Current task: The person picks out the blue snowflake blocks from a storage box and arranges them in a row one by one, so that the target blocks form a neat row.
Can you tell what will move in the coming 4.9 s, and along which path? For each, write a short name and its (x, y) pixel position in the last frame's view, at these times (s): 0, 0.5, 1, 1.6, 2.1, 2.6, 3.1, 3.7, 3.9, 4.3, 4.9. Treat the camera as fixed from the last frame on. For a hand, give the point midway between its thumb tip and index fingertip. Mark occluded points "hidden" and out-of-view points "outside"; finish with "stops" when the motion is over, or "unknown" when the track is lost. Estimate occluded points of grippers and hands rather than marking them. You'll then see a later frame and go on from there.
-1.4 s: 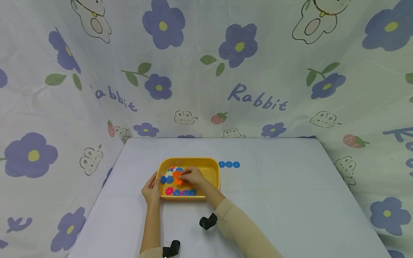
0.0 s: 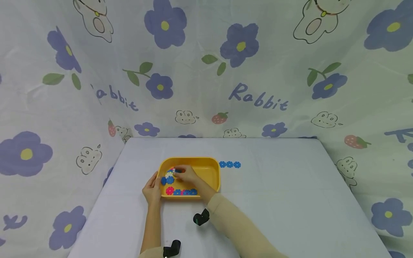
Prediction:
blue snowflake block: (170, 180) (167, 187) (168, 188) (182, 170) (188, 164) (189, 163) (190, 161) (194, 164) (200, 162) (219, 159) (244, 160)
yellow snowflake block: hidden hidden hidden (179, 172) (185, 168) (186, 167) (187, 167) (180, 174) stops
right hand: (169, 172) (162, 184) (162, 188) (177, 171) (183, 165) (185, 164) (185, 164) (192, 163) (198, 160) (219, 158) (245, 159)

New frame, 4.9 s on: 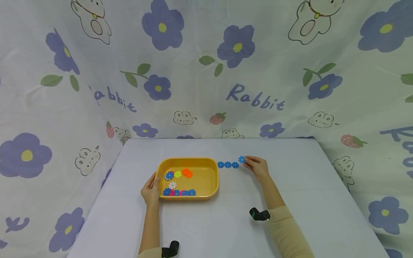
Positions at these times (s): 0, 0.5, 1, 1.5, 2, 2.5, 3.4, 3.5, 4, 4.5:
right hand: (243, 159) (247, 163) (245, 164) (244, 165) (246, 164) (248, 163) (208, 165) (200, 166) (176, 173) (170, 176)

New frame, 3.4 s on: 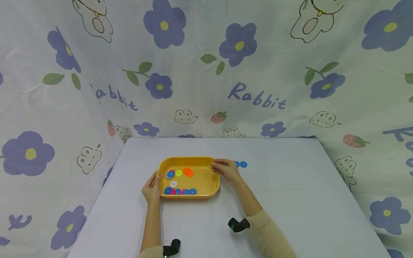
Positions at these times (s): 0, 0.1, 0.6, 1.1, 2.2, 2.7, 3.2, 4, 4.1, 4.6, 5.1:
blue snowflake block: (171, 173) (171, 173) (171, 173) (171, 173) hidden hidden (169, 178) (181, 169) (181, 169) (183, 164) (184, 170)
white snowflake block: hidden hidden hidden hidden hidden hidden (169, 182) (182, 173) stops
blue snowflake block: hidden hidden hidden hidden hidden hidden (172, 186) (180, 182) stops
right hand: (209, 163) (201, 165) (177, 172) (171, 175) (155, 189) (156, 188) (165, 179) (178, 170) (178, 170) (180, 168) (183, 173)

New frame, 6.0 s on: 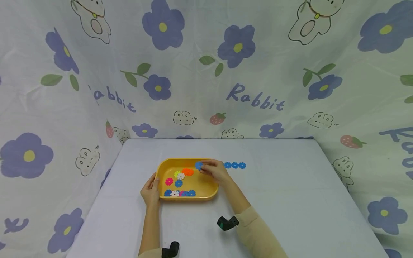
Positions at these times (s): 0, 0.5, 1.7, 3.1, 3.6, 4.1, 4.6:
blue snowflake block: (199, 166) (222, 161) (254, 161) (252, 165) stops
right hand: (197, 165) (222, 161) (255, 161) stops

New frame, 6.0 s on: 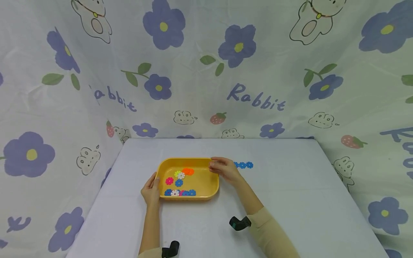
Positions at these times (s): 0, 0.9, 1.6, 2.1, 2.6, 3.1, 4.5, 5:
white snowflake block: (176, 193) (176, 193) (176, 193) (167, 193) (163, 190) hidden hidden (173, 185)
pink snowflake block: hidden hidden hidden hidden (163, 193) (162, 191) (163, 190) (170, 179)
blue snowflake block: (179, 183) (179, 183) (178, 183) (169, 187) hidden hidden hidden (170, 185)
right hand: (207, 162) (181, 177) (175, 184) (164, 193) (158, 195) (157, 194) (156, 194) (167, 181)

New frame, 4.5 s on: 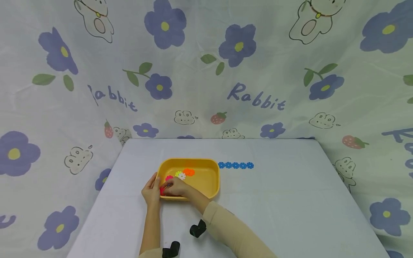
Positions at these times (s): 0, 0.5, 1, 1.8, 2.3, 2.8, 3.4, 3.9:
white snowflake block: hidden (173, 184) (187, 172) (194, 170) (196, 172) (199, 175) (199, 175) hidden
pink snowflake block: (163, 190) (170, 178) (187, 164) (181, 171) stops
blue snowflake block: (192, 193) (192, 193) (192, 193) (192, 193) (192, 193) (191, 193) (189, 193) (191, 175)
right hand: (156, 193) (167, 181) (182, 168) (187, 171) (190, 178) (182, 195) (183, 197) (188, 174)

